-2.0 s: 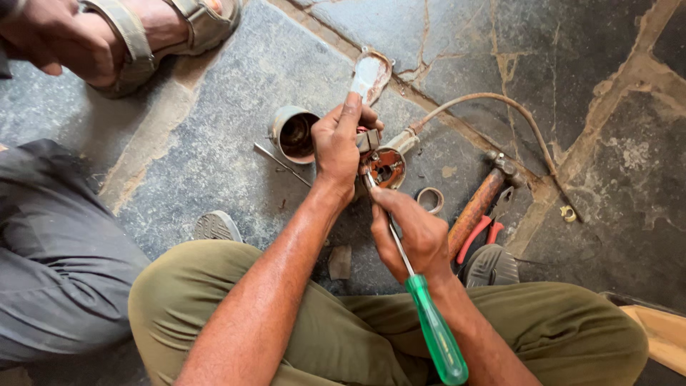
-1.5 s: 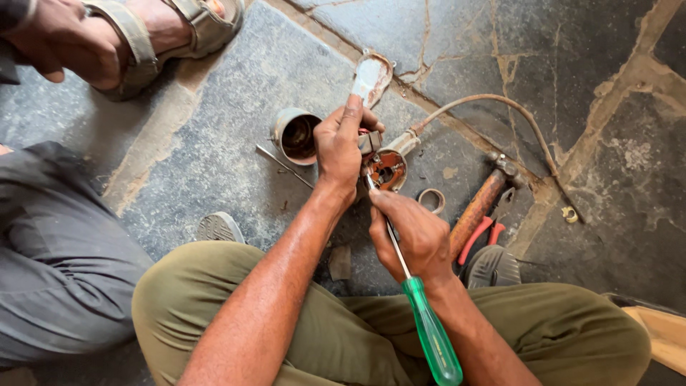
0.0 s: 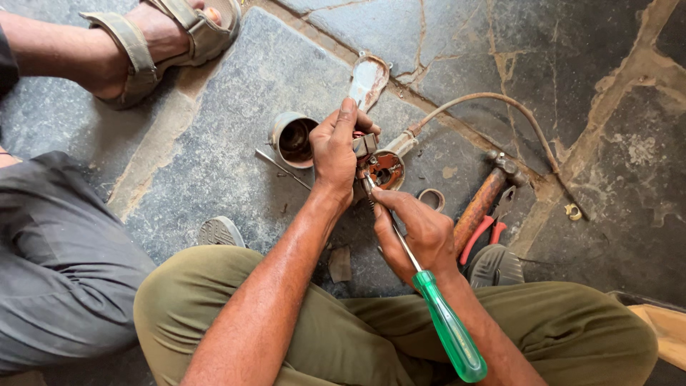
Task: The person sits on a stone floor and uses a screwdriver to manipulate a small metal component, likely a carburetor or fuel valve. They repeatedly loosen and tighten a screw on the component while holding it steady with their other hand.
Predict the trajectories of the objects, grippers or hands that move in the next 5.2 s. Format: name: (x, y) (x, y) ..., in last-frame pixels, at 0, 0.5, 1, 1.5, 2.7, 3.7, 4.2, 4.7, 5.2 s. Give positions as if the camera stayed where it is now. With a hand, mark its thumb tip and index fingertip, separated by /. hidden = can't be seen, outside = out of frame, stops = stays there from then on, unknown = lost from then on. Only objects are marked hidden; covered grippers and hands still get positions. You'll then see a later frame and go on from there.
green-handled screwdriver: (424, 281) (426, 280) (417, 283) (421, 281) (426, 278) (428, 280) (431, 278) (440, 271) (442, 269)
left hand: (345, 102)/(369, 127) (344, 101)/(369, 124) (374, 105)/(368, 125) (370, 108)/(367, 126) (367, 111)/(367, 128) stops

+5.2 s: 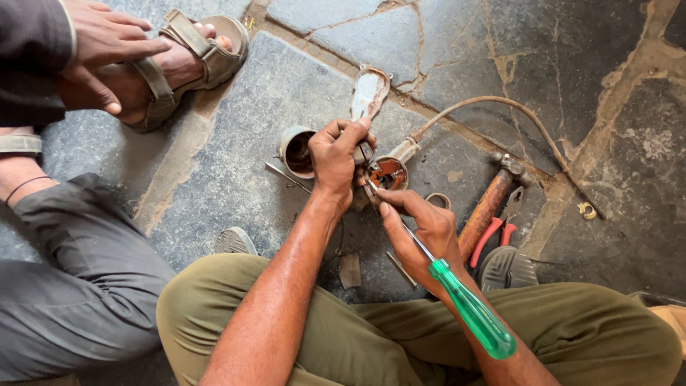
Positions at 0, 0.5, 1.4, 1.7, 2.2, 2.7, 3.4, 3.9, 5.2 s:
green-handled screwdriver: (439, 269) (435, 275) (435, 273) (432, 278) (433, 279) (430, 280) (424, 279) (404, 258) (417, 287)
small metal motor assembly with worm shaft: (361, 154) (360, 159) stops
left hand: (362, 121)/(365, 135) (356, 114)/(364, 126) (356, 111)/(356, 139) (356, 112)/(354, 140) (358, 112)/(361, 141) (356, 111)/(356, 140) (356, 110)/(364, 138) (349, 111)/(361, 143) (343, 109)/(351, 146)
right hand: (385, 209)/(382, 192) (384, 211)/(382, 195) (384, 213)/(381, 195) (382, 215)/(380, 198) (382, 217)/(379, 199) (380, 218)/(378, 201) (379, 222)/(378, 203) (375, 221)/(372, 204) (373, 223)/(371, 207)

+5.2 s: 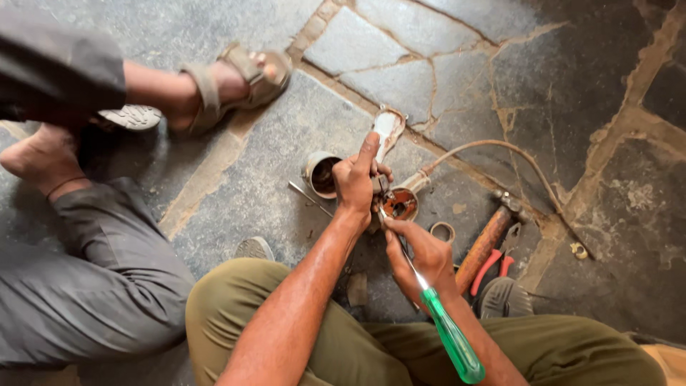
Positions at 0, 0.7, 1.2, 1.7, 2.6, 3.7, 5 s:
green-handled screwdriver: (429, 296) (420, 302) (416, 303) (419, 302) (433, 296) (438, 294) (423, 297)

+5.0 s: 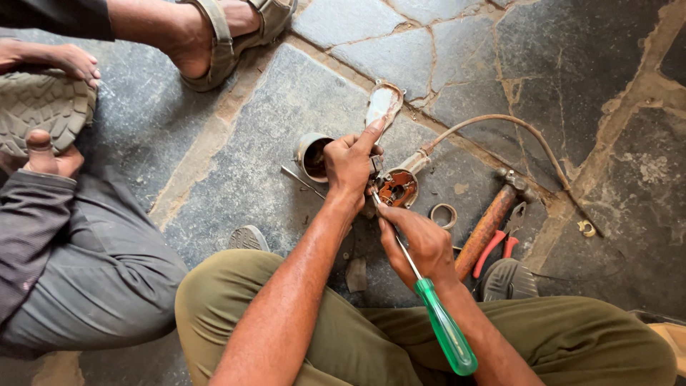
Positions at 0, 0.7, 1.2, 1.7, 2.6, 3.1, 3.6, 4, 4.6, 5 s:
green-handled screwdriver: (423, 286) (428, 287) (428, 285) (429, 280) (433, 288) (440, 281) (430, 285) (427, 285) (421, 291) (416, 290)
left hand: (378, 124)/(378, 152) (377, 127)/(379, 152) (376, 126)/(378, 151) (375, 125)/(379, 145) (392, 129)/(381, 150) (383, 124)/(378, 148) (379, 128)/(378, 146) stops

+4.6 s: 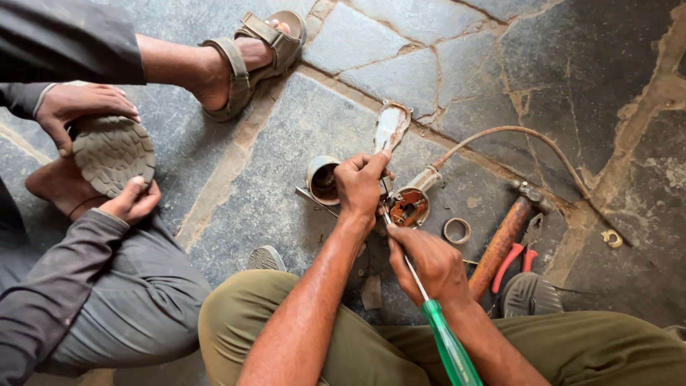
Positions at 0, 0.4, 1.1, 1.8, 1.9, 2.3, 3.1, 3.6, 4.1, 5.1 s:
green-handled screwdriver: (431, 308) (426, 307) (431, 309) (432, 307) (433, 305) (434, 305) (444, 299) (450, 307) (448, 306) (448, 301)

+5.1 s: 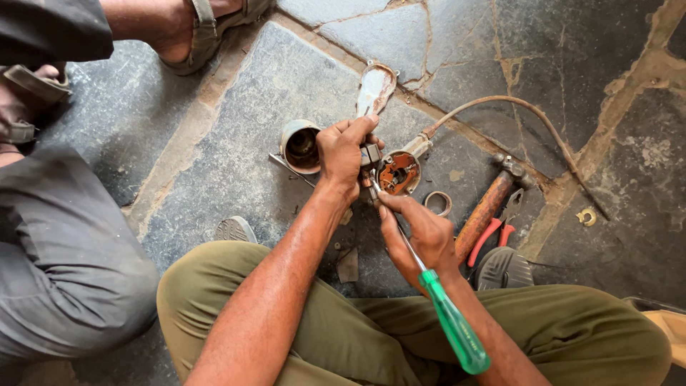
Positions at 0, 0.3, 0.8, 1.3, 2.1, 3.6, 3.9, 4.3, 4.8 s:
green-handled screwdriver: (429, 279) (418, 285) (416, 295) (419, 295) (417, 292) (418, 291) (421, 291) (423, 293) (453, 262)
left hand: (371, 119)/(373, 131) (375, 120)/(376, 133) (373, 118)/(375, 130) (375, 118)/(375, 134) (377, 119)/(378, 134) (374, 112)/(374, 127) (374, 112)/(374, 128) (373, 111)/(374, 125) (373, 104)/(373, 120)
right hand: (385, 212)/(386, 196) (383, 214)/(383, 200) (379, 223)/(377, 209) (380, 219)/(380, 205) (380, 219)/(378, 206) (384, 217)/(383, 202) (385, 216)/(385, 202) (384, 217)/(384, 202) (415, 192)/(401, 180)

